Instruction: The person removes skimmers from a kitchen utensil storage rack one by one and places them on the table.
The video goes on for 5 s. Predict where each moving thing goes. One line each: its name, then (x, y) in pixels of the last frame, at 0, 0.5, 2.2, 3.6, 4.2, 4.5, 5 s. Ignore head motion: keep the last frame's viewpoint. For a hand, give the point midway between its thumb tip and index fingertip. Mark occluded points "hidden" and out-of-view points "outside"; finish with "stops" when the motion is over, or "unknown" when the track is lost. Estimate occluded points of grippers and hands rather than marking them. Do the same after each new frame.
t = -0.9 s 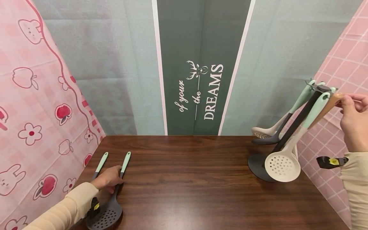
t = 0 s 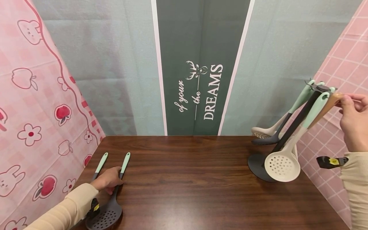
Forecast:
right hand: (353, 95) (353, 95) (353, 87) (352, 91) (352, 92) stops

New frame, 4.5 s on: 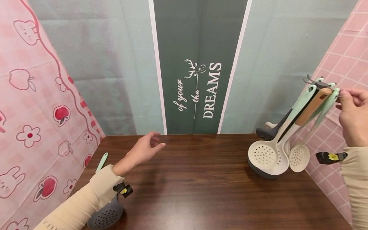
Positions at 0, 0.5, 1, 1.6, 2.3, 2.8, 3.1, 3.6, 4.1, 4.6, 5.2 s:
left hand: (165, 140) (180, 139) (192, 136) (214, 132) (237, 125) (262, 120) (279, 117) (301, 117) (302, 119) (300, 114) (303, 113)

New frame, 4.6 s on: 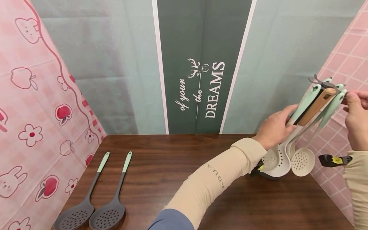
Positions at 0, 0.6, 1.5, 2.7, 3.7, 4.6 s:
cream skimmer with mint handle: (282, 134) (285, 133) (284, 133) (280, 132) (265, 130) (248, 127)
left hand: (305, 115) (308, 113) (306, 113) (303, 112) (284, 104) (265, 99)

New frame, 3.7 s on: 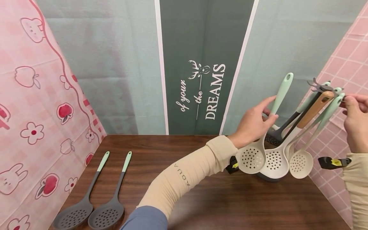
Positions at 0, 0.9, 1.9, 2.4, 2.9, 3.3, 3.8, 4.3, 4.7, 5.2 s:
cream skimmer with mint handle: (265, 131) (248, 128) (217, 127) (203, 126) (192, 129) (178, 134) (170, 140) (165, 149) (161, 159) (155, 171)
left hand: (284, 106) (265, 101) (231, 97) (217, 96) (204, 99) (191, 105) (182, 112) (176, 122) (171, 132) (165, 144)

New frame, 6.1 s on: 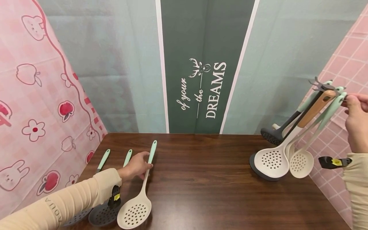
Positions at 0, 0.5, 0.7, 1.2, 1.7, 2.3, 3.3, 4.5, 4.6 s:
left hand: (153, 162) (151, 164) (153, 165) (153, 168) stops
right hand: (357, 95) (358, 95) (357, 94) (357, 95) (357, 95) (357, 95) (357, 96) (366, 86) (361, 86)

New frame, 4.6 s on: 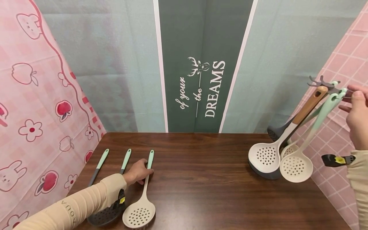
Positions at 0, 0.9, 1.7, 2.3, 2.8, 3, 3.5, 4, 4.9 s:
left hand: (151, 168) (152, 155) (168, 147) (181, 140) (193, 139) (197, 138) (210, 137) (221, 134) (240, 128)
right hand: (361, 84) (357, 88) (358, 91) stops

